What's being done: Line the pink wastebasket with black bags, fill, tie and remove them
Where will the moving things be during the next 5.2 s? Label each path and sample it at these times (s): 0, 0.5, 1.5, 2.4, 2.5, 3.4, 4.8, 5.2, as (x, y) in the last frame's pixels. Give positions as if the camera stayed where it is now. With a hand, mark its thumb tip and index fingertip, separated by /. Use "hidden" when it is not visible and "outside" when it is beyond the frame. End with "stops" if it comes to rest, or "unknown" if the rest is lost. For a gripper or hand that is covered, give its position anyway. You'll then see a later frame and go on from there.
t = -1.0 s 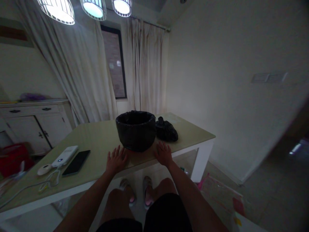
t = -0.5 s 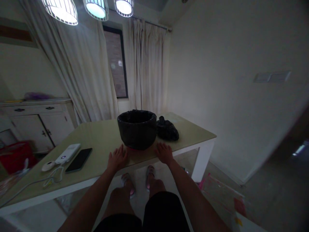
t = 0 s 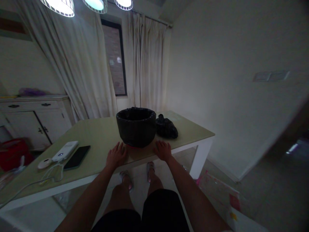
open black trash bag: (137, 126) (137, 126) (137, 126) (137, 126) (137, 126) (137, 126) (136, 113) (134, 120)
left hand: (126, 150)/(124, 144) (126, 150)/(122, 146) (126, 149)/(122, 146) (125, 150)/(122, 147) (126, 150)/(123, 147) (125, 151)/(123, 147) (136, 92)/(135, 97) (145, 103)/(142, 109)

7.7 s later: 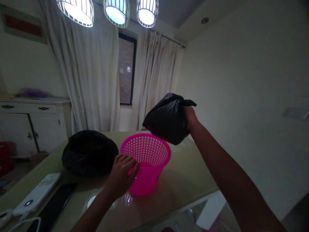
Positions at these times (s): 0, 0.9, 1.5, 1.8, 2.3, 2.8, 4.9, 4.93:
filled black trash bag: hidden (145, 149) (148, 152) (150, 149) (149, 148) (143, 156) (141, 164) (141, 163)
left hand: (139, 162)/(136, 170) (125, 142)/(126, 142) (137, 139)/(136, 137) (134, 139)/(133, 141) (109, 136)/(105, 138) (117, 149)/(112, 143) (109, 158)/(108, 160) (109, 154)/(109, 156)

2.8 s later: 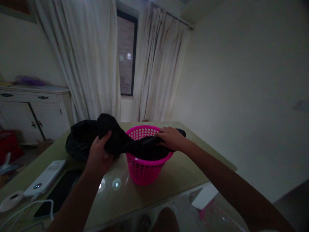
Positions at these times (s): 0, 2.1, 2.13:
filled black trash bag: (146, 147) (142, 155) (142, 154)
left hand: (119, 139)/(113, 133) (110, 147)/(110, 149) (111, 144)/(111, 146)
right hand: (158, 144)/(154, 136) (177, 139)/(175, 130) (174, 138)/(172, 130)

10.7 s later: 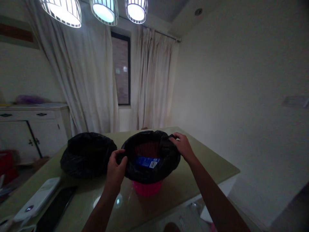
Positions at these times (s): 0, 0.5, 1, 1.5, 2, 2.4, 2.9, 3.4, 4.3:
filled black trash bag: (149, 157) (146, 160) (140, 147) (145, 158) (144, 158) (148, 154) (143, 158) (145, 160) (146, 160)
left hand: (127, 155)/(124, 151) (130, 154)/(129, 152) (96, 144)/(93, 138) (126, 132)/(122, 118) (121, 130)/(123, 137) (140, 141)/(137, 142) (105, 132)/(131, 133) (141, 132)/(142, 135) (133, 141)/(137, 141)
right hand: (169, 138)/(171, 140) (131, 144)/(135, 147) (177, 110)/(180, 114) (133, 144)/(133, 143) (153, 144)/(156, 138) (172, 130)/(167, 125) (149, 125)/(149, 129) (133, 153)/(131, 146) (139, 140)/(138, 144)

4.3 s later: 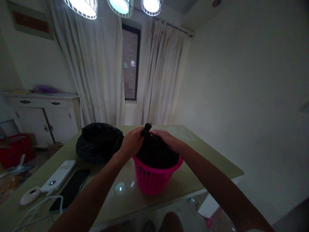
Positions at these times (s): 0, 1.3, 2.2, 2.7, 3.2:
open black trash bag: (98, 142) (98, 142) (98, 142) (100, 144) (105, 123)
filled black trash bag: (155, 152) (153, 149) (192, 115) (188, 149) (191, 161)
left hand: (144, 134)/(148, 134) (133, 127)/(129, 135) (129, 155)/(132, 151) (109, 155)/(111, 154) (106, 109)/(93, 105)
right hand: (150, 133)/(149, 136) (166, 160)/(163, 165) (211, 109)/(208, 105) (194, 152)/(195, 146) (185, 141)/(188, 135)

